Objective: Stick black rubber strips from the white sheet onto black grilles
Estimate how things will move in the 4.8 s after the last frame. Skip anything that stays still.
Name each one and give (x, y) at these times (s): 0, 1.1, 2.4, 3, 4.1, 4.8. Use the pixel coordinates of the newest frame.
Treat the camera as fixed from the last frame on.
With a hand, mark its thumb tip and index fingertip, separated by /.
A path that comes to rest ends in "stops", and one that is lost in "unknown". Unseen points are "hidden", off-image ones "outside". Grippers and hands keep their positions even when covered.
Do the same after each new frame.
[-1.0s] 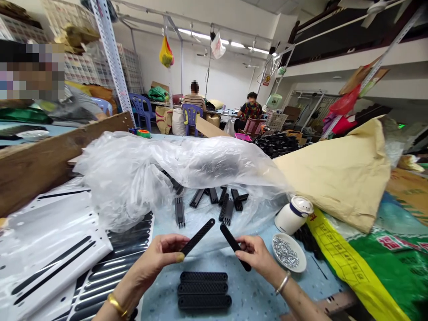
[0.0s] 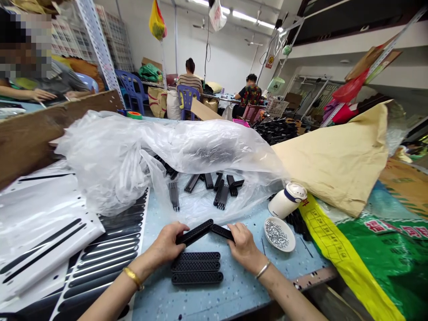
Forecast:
black plastic grille: (195, 234) (202, 250) (194, 255) stops
black plastic grille: (225, 234) (230, 234) (194, 252) stops
left hand: (180, 245)/(191, 233) (188, 250)/(197, 245) (181, 236)/(187, 230) (188, 196)/(186, 189) unknown
right hand: (232, 240)/(225, 231) (238, 237)/(234, 234) (278, 233)/(274, 231) (273, 233)/(269, 235) unknown

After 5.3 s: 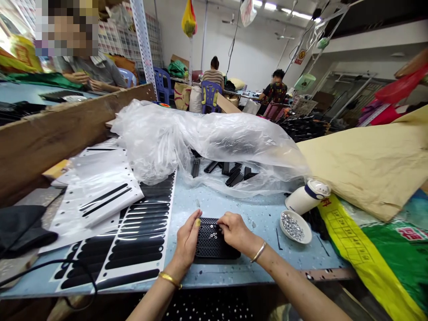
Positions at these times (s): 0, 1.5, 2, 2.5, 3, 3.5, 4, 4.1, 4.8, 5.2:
left hand: (199, 220)/(202, 211) (205, 220)/(208, 223) (205, 223)/(206, 229) (203, 224)/(206, 225) (197, 227)/(206, 221) (196, 230)/(208, 221) stops
right hand: (221, 225)/(214, 227) (239, 227)/(234, 230) (225, 231)/(221, 238) unknown

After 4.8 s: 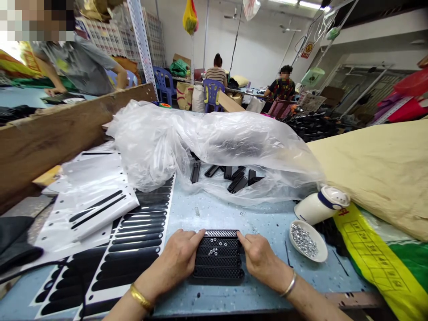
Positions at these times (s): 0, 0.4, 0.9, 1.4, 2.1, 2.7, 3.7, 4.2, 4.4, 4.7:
left hand: (192, 245)/(207, 234) (193, 243)/(208, 233) (190, 244)/(208, 233) (181, 247)/(201, 232) (194, 251)/(211, 240) (180, 254)/(203, 242) (180, 258)/(204, 241) stops
right hand: (250, 248)/(236, 234) (250, 248)/(236, 234) (250, 249)/(236, 234) (248, 249)/(235, 234) (241, 251)/(229, 245) (248, 256)/(231, 241) (257, 269)/(239, 243) stops

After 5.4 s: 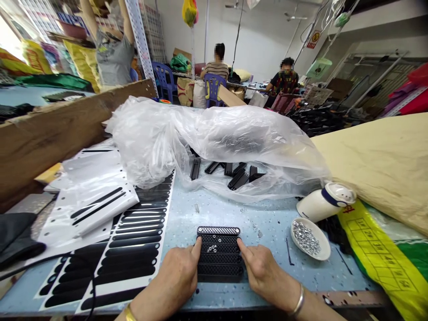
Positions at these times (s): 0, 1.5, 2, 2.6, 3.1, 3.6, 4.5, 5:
left hand: (187, 261)/(201, 239) (179, 251)/(202, 237) (174, 252)/(200, 238) (210, 237)/(213, 240) (200, 247)/(204, 250) (187, 260)/(206, 246) stops
right hand: (252, 262)/(235, 240) (252, 264)/(236, 241) (252, 262)/(236, 241) (227, 241)/(224, 246) (227, 250)/(225, 254) (237, 265)/(222, 248) (253, 269)/(237, 249) (254, 278)/(236, 249)

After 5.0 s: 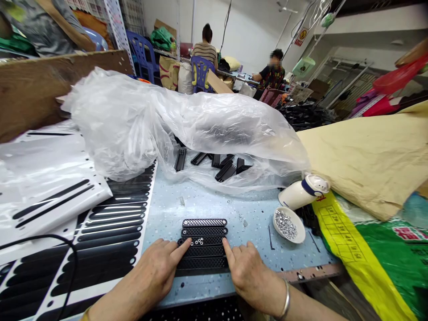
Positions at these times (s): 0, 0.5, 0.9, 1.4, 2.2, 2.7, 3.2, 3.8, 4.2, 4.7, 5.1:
left hand: (169, 259)/(193, 241) (169, 258)/(193, 241) (169, 260)/(192, 241) (168, 259)/(192, 241) (170, 257)/(193, 240) (171, 255)/(194, 240) (149, 266)/(181, 245) (174, 250)/(183, 249) (177, 243)/(181, 249) (180, 238)/(176, 242) (188, 246)/(188, 254)
right hand: (239, 267)/(222, 241) (238, 251)/(222, 241) (234, 247)/(221, 243) (240, 264)/(221, 243) (222, 231)/(225, 245) (219, 232)/(228, 243) (218, 240)/(225, 249) (221, 240)/(225, 251) (222, 241)/(224, 251) (221, 239)/(224, 250) (209, 244)/(202, 243)

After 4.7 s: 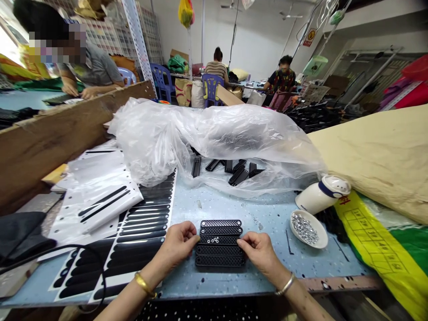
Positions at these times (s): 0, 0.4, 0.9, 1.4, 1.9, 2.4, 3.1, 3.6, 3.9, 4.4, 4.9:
left hand: (199, 235)/(196, 238) (206, 242)/(207, 250) (202, 250)/(208, 246) (203, 245)/(208, 248) (203, 252)/(211, 249) (200, 262)/(210, 248) (191, 268)/(203, 250) (191, 263)/(202, 247) (193, 270)/(204, 250) (203, 250)/(209, 245) (205, 256)/(207, 263)
right hand: (237, 238)/(240, 250) (225, 241)/(219, 241) (226, 245)/(219, 242) (228, 249)/(222, 249) (232, 252)/(228, 260) (256, 266)/(239, 254) (258, 266)/(240, 255) (259, 268)/(240, 256) (259, 268)/(240, 256) (236, 246)/(234, 257) (232, 256)/(230, 268)

